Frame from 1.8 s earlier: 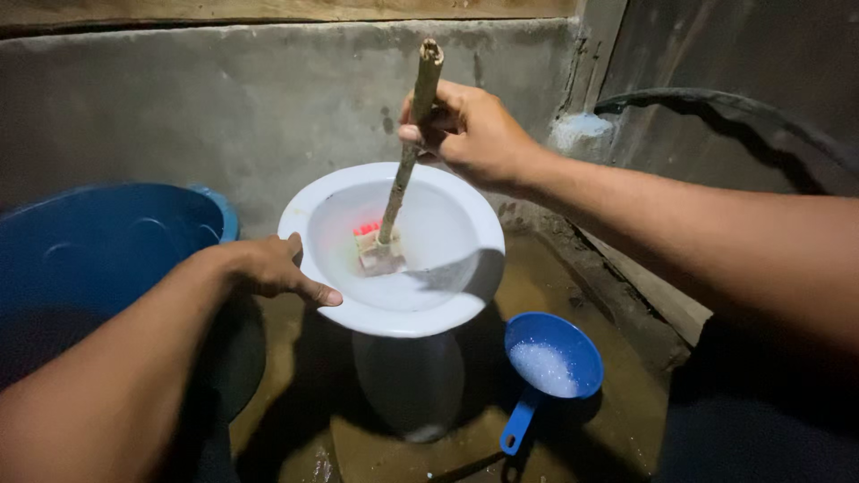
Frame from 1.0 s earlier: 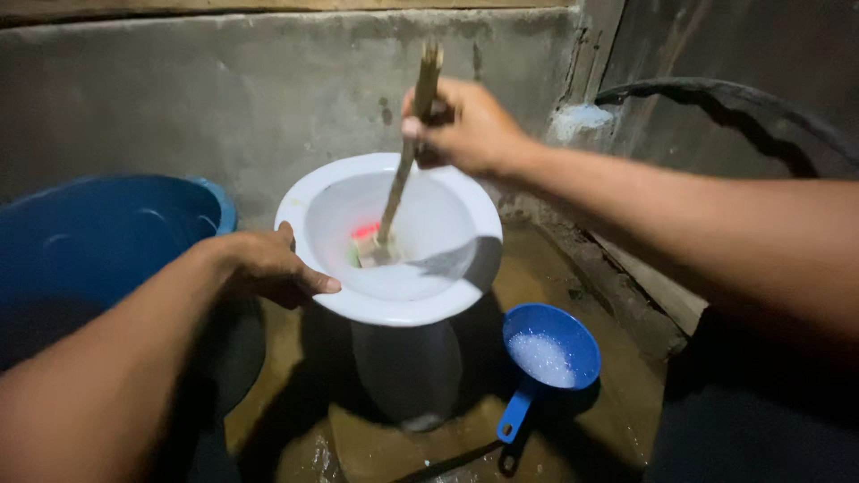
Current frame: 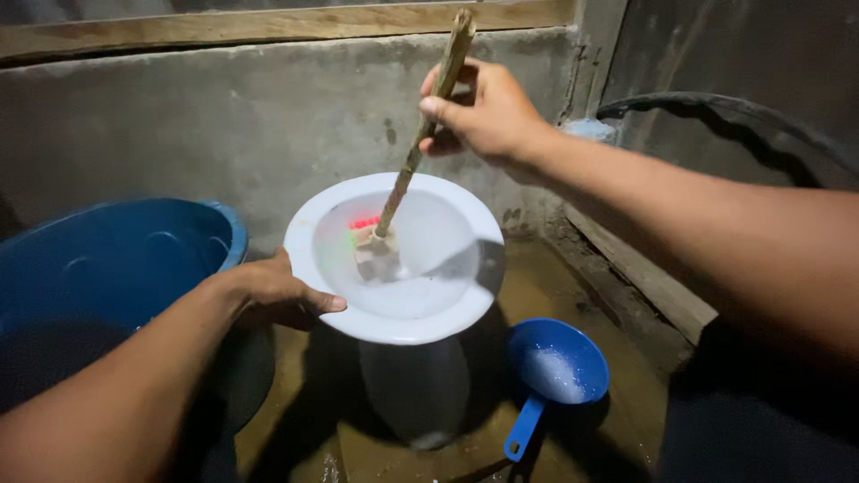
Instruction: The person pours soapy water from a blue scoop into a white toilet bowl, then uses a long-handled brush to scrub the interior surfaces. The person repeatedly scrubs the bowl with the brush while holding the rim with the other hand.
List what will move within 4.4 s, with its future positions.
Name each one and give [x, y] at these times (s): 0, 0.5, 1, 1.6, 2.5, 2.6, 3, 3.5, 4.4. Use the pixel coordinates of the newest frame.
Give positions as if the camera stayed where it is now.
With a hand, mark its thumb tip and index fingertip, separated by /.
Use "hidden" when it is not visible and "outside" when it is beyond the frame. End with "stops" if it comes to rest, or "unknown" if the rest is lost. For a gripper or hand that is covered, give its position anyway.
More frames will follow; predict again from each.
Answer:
wooden-handled toilet brush with red and green bristles: [420, 142] [415, 181] [414, 209] [423, 195] [425, 190] [432, 158] [424, 189] [424, 180] [412, 132]
right hand: [426, 105]/[427, 99] [420, 148]/[420, 136] [412, 185]/[416, 171] [426, 166]/[427, 155] [433, 155]/[430, 151] [440, 125]/[439, 120] [426, 157]/[424, 148] [429, 152]/[427, 143] [457, 47]/[449, 50]

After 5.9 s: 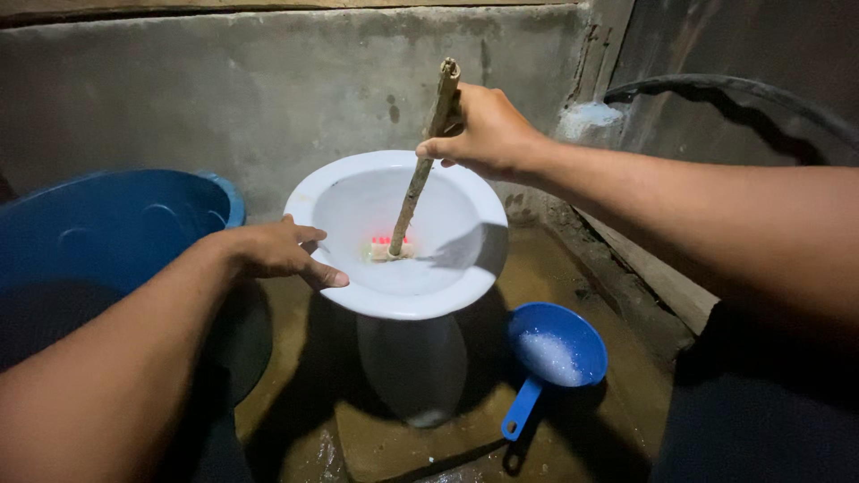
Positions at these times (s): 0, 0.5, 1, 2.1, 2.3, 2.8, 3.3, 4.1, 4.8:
wooden-handled toilet brush with red and green bristles: [421, 169] [421, 105] [407, 98] [410, 108] [413, 141] [428, 96] [426, 107] [414, 132] [402, 184]
right hand: [423, 152]/[441, 133] [425, 63]/[431, 40] [415, 52]/[414, 38] [416, 66]/[419, 52] [413, 108]/[420, 86] [445, 49]/[444, 30] [432, 61]/[436, 41] [409, 107]/[413, 76] [396, 165]/[390, 142]

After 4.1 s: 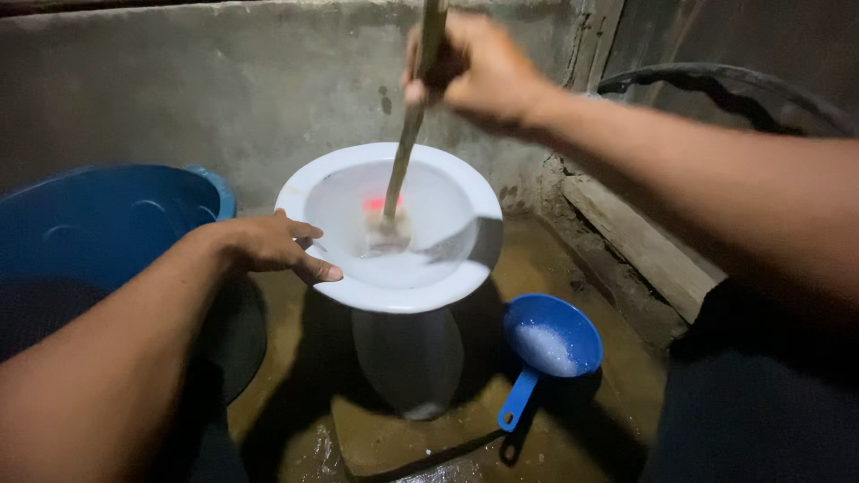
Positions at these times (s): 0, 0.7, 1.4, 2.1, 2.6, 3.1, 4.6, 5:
wooden-handled toilet brush with red and green bristles: [411, 123] [399, 177] [378, 153] [403, 157] [395, 129] [400, 107] [399, 136] [371, 178]
left hand: [338, 279]/[311, 238] [338, 279]/[312, 238] [337, 275]/[310, 238] [337, 279]/[311, 238] [337, 279]/[307, 239] [334, 281]/[311, 236] [341, 279]/[316, 224] [383, 184]/[378, 173]
right hand: [406, 98]/[410, 65] [393, 158]/[387, 134] [370, 137]/[374, 113] [396, 140]/[400, 123] [394, 110]/[397, 87] [399, 87]/[404, 62] [397, 123]/[397, 102] [370, 151]/[354, 99]

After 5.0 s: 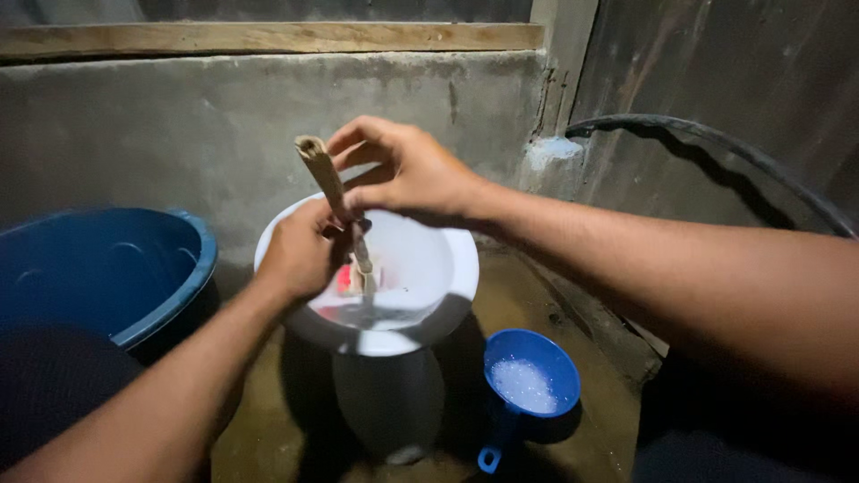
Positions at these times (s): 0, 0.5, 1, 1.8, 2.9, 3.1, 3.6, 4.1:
wooden-handled toilet brush with red and green bristles: [349, 224] [212, 182] [243, 183] [237, 208] [260, 199] [281, 218] [260, 210] [255, 212]
left hand: [361, 228]/[356, 217] [189, 141]/[202, 172] [257, 151]/[268, 181] [291, 207]/[297, 214] [268, 191]/[290, 201] [323, 214]/[333, 218] [293, 207]/[311, 217] [296, 207]/[308, 212]
right hand: [347, 202]/[332, 155] [497, 229]/[497, 217] [478, 268]/[476, 236] [494, 254]/[492, 234] [479, 287]/[499, 273] [479, 291]/[498, 273] [481, 289]/[491, 271] [474, 289]/[488, 273]

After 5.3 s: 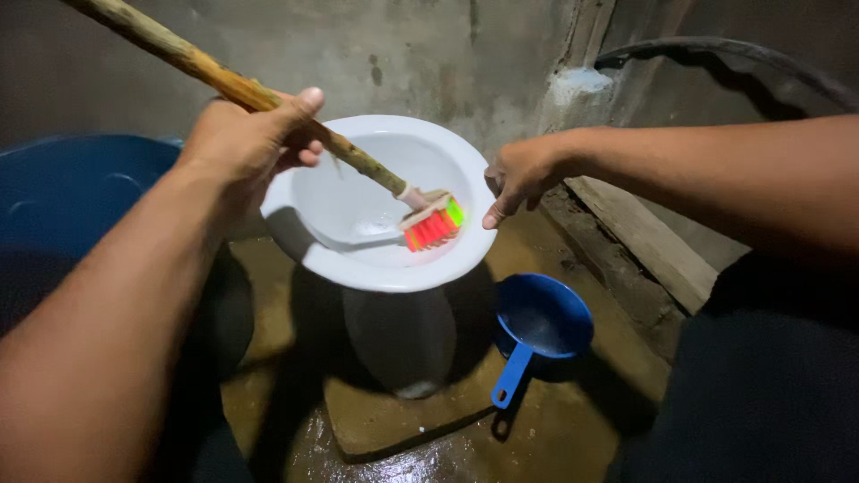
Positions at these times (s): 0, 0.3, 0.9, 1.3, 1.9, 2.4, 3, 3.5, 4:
wooden-handled toilet brush with red and green bristles: [275, 107] [232, 112] [241, 125] [233, 116] [261, 128] [262, 108] [306, 104] [264, 114] [255, 117]
left hand: [314, 100]/[312, 122] [233, 93]/[239, 109] [268, 123]/[267, 133] [246, 106]/[242, 120] [297, 129]/[304, 147] [301, 110]/[309, 129] [328, 100]/[334, 126] [284, 119]/[290, 127] [286, 120]/[294, 134]

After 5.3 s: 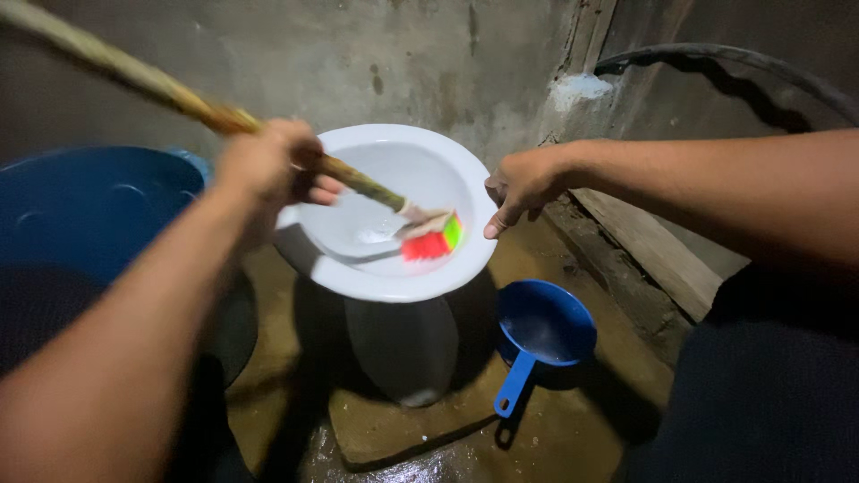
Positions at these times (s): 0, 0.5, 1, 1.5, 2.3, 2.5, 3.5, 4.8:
wooden-handled toilet brush with red and green bristles: [262, 134] [264, 128] [241, 124] [276, 137] [248, 118] [275, 127] [278, 120] [271, 113]
left hand: [313, 139]/[319, 150] [304, 135]/[305, 142] [281, 132]/[281, 136] [316, 134]/[312, 145] [280, 123]/[278, 129] [313, 131]/[310, 140] stops

